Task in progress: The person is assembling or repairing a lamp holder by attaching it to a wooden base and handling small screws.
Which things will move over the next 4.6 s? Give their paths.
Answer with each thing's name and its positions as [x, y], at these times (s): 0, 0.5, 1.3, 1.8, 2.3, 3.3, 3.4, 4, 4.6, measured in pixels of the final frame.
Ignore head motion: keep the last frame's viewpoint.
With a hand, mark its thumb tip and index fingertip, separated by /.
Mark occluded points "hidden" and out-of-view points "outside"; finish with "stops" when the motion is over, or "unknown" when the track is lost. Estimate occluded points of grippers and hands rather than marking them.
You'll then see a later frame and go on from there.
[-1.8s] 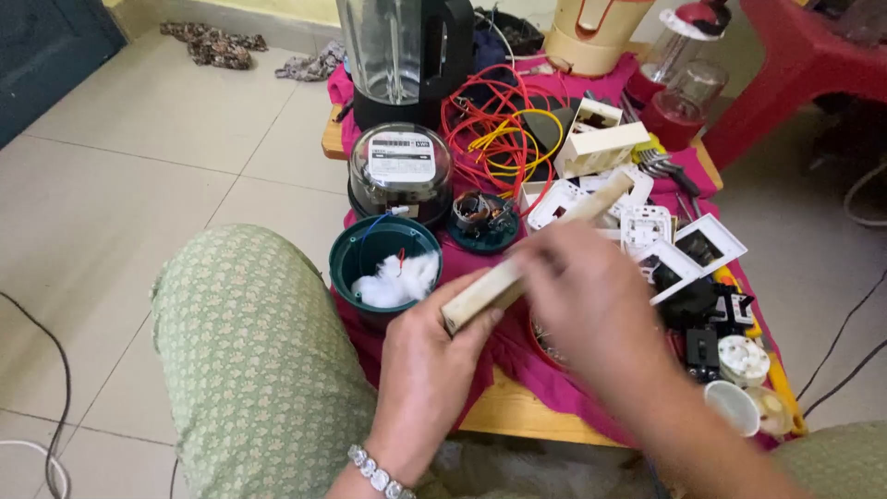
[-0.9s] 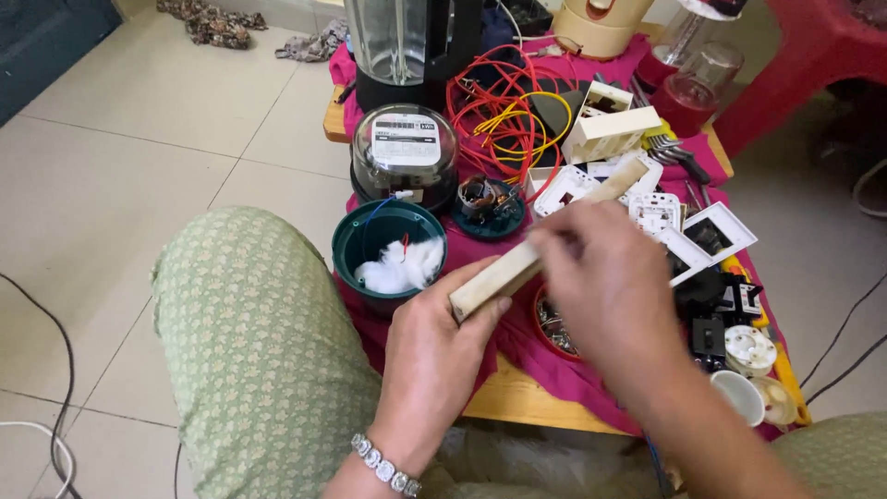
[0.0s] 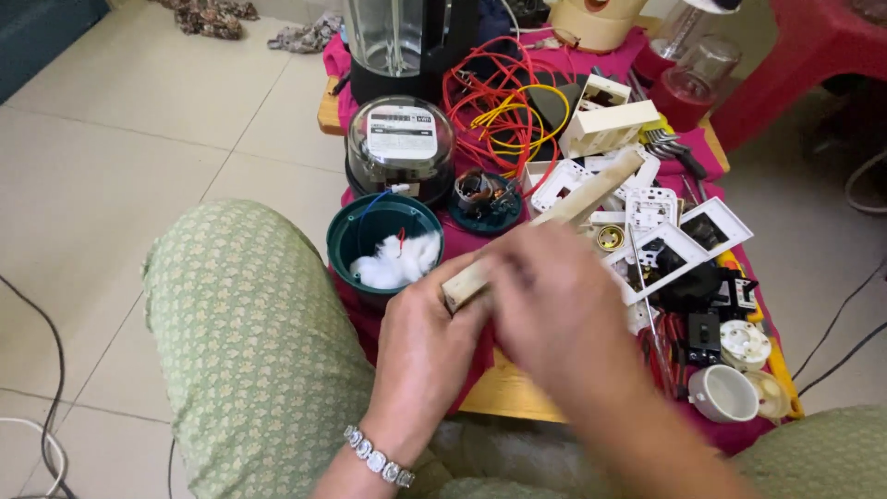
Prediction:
cream perforated plastic board: [546, 225] [541, 229] [542, 220] [535, 238] [546, 242] [563, 198] [565, 210] [571, 212] [575, 206]
left hand: [486, 304]/[493, 262] [467, 306]/[494, 261] [477, 299]/[487, 255] [491, 308]/[489, 266] [497, 304]/[492, 259] [520, 253]/[510, 227] [520, 258]/[518, 231] [526, 270]/[526, 236] [531, 266]/[529, 234]
right hand: [498, 268]/[499, 262] [458, 299]/[450, 286] [489, 271]/[487, 259] [526, 236]/[524, 236] [606, 182]/[611, 180] [555, 216]/[556, 214] [605, 178]/[603, 178] [628, 160]/[632, 164] [602, 189]/[603, 191]

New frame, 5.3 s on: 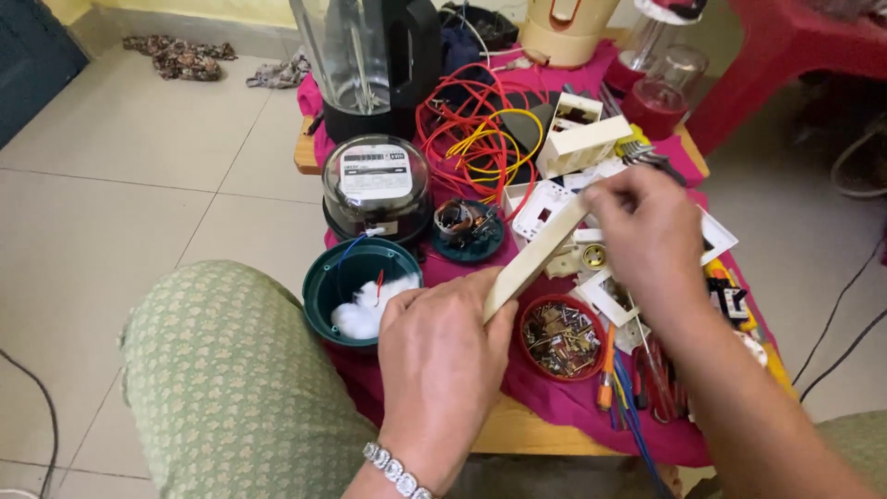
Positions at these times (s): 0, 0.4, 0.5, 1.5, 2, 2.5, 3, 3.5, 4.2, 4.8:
cream perforated plastic board: [545, 248] [549, 253] [544, 250] [543, 251] [528, 257] [533, 243] [525, 248] [530, 246] [541, 249] [539, 244]
small dirty grey cotton wad: hidden hidden hidden hidden [576, 189] [585, 170] [579, 168] [573, 166] hidden hidden
left hand: [504, 308]/[502, 281] [508, 318]/[504, 283] [504, 309]/[507, 282] [505, 308]/[500, 280] [493, 304]/[483, 273] [488, 305]/[481, 271] [486, 297]/[473, 270] [492, 300]/[479, 273] [503, 310]/[495, 281] [492, 302]/[484, 273]
right hand: [595, 199]/[598, 199] [607, 189]/[612, 190] [576, 219]/[573, 215] [575, 224]/[576, 220] [587, 193]/[592, 190] [593, 173]/[592, 166] [564, 181]/[558, 176] [585, 174]/[581, 169] [597, 167]/[595, 161] [605, 163]/[604, 160]

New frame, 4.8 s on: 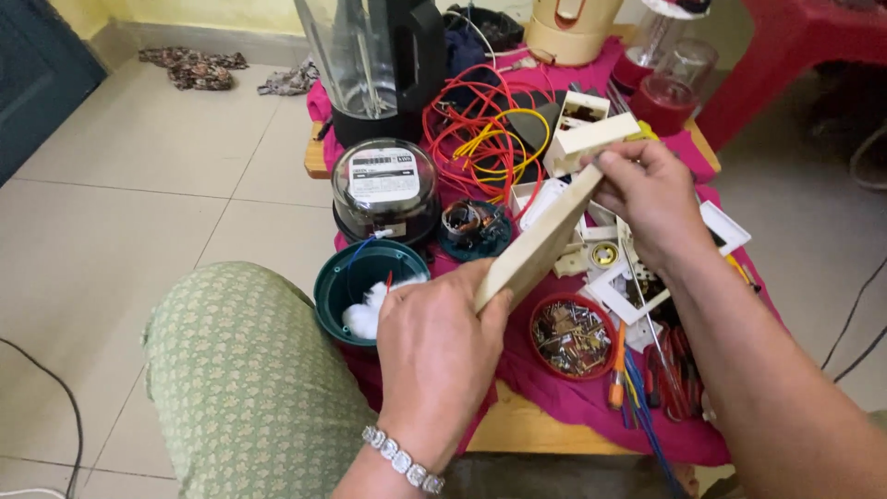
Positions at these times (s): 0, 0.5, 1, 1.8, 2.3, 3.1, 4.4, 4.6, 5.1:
cream perforated plastic board: [542, 241] [540, 244] [536, 244] [546, 243] [544, 239] [548, 246] [502, 273] [511, 272] [515, 264]
small dirty grey cotton wad: hidden [551, 210] hidden hidden hidden [592, 177] [433, 312] [397, 342] hidden
left hand: [496, 299]/[488, 270] [501, 301]/[497, 277] [503, 298]/[498, 272] [506, 304]/[503, 278] [502, 303]/[500, 275] [506, 307]/[502, 278] [454, 342]/[447, 312] [431, 340]/[451, 306] [439, 348]/[446, 343]
right hand: [609, 159]/[608, 156] [566, 217]/[563, 216] [542, 228]/[548, 227] [597, 193]/[604, 198] [594, 197]/[599, 203] [603, 181]/[610, 183] [466, 300]/[474, 298] [417, 347]/[417, 330] [399, 363]/[395, 348]

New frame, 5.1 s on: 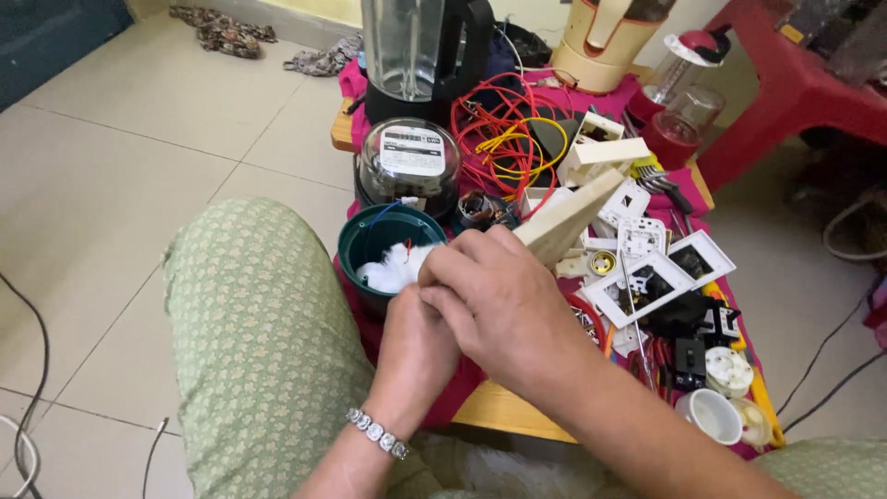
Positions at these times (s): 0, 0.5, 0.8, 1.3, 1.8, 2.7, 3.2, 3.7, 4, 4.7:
cream perforated plastic board: [538, 236] [539, 229] [532, 227] [522, 239] [525, 240] [532, 237] [528, 247] [542, 238] [534, 246] [527, 255]
left hand: [459, 302]/[464, 301] [460, 306]/[469, 303] [475, 297]/[472, 302] [477, 302]/[475, 291] [482, 300]/[479, 291] [481, 308]/[477, 304] [484, 310]/[478, 296] [469, 314]/[479, 303] [487, 309]/[477, 308] [485, 314]/[475, 303]
right hand: [433, 298]/[432, 283] [441, 291]/[440, 283] [451, 263]/[446, 258] [478, 233]/[470, 230] [480, 243]/[470, 239] [482, 274]/[492, 274] [513, 250]/[521, 252] [460, 302]/[467, 300] [498, 269]/[509, 273] [551, 222]/[561, 233]

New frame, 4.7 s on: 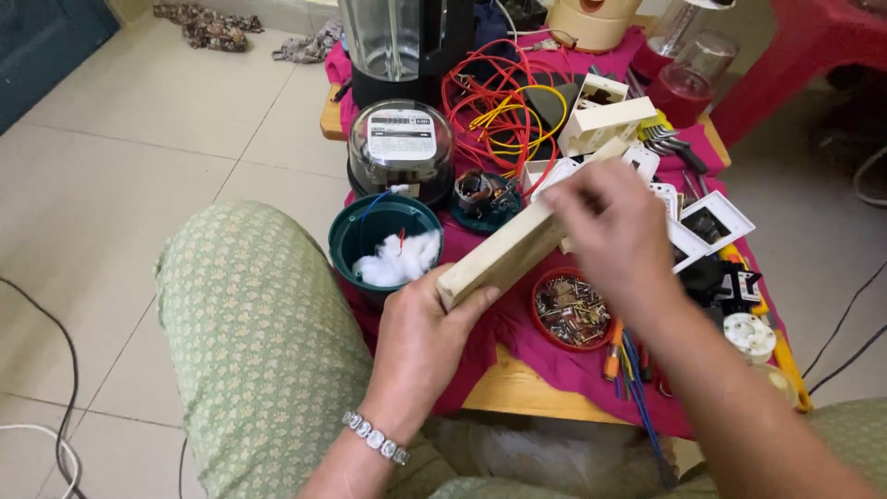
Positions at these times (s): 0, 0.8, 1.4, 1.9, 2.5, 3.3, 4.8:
cream perforated plastic board: [527, 233] [572, 202] [643, 141] [579, 128] [557, 142] [548, 140] [551, 123]
small dirty grey cotton wad: hidden hidden [682, 148] [649, 125] [612, 87] [583, 78] [514, 134]
left hand: [486, 297]/[476, 287] [611, 209]/[586, 160] [634, 107]/[632, 64] [553, 174]/[537, 129] [549, 181]/[528, 134] [536, 184]/[521, 143] [528, 175]/[516, 140]
right hand: [551, 196]/[563, 207] [656, 150]/[659, 158] [708, 130]/[706, 125] [672, 105]/[678, 96] [609, 92]/[628, 57] [598, 80]/[603, 82] [534, 141]/[533, 143]

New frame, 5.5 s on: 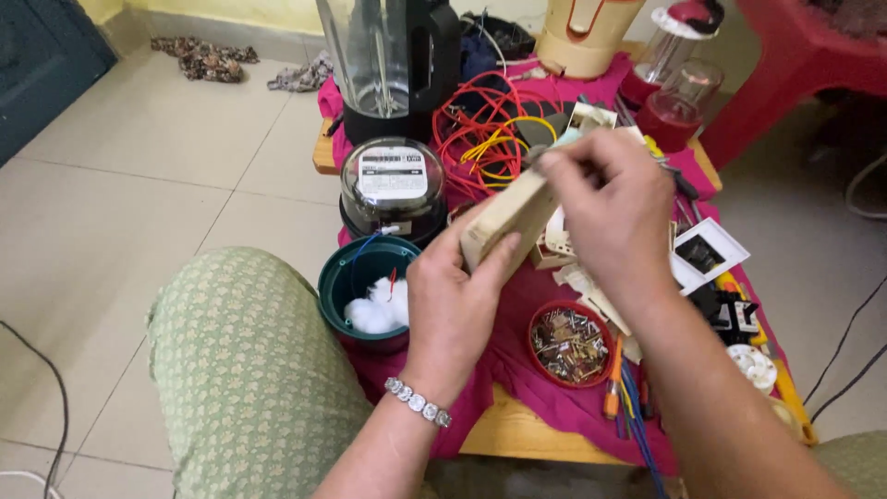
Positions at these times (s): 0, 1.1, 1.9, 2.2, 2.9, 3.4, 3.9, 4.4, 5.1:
cream perforated plastic board: [524, 208] [532, 188] [533, 206] [512, 204] [478, 228] [462, 223] [466, 193] [480, 177] [545, 208]
small dirty grey cotton wad: [536, 157] [471, 197] [563, 141] [515, 215] [595, 218] [612, 263] [596, 259] [613, 257] [597, 247]
left hand: [508, 246]/[497, 208] [496, 253]/[494, 229] [513, 252]/[500, 212] [495, 235]/[477, 205] [419, 196]/[423, 203] [330, 212]/[346, 216] [325, 226]/[349, 225] [384, 181]/[381, 178] [519, 253]/[497, 214]
right hand: [553, 162]/[557, 173] [495, 207]/[501, 211] [576, 150]/[579, 156] [521, 217]/[525, 219] [605, 217]/[595, 205] [622, 250]/[619, 248] [610, 256]/[599, 237] [617, 255]/[615, 247] [607, 247]/[604, 225]

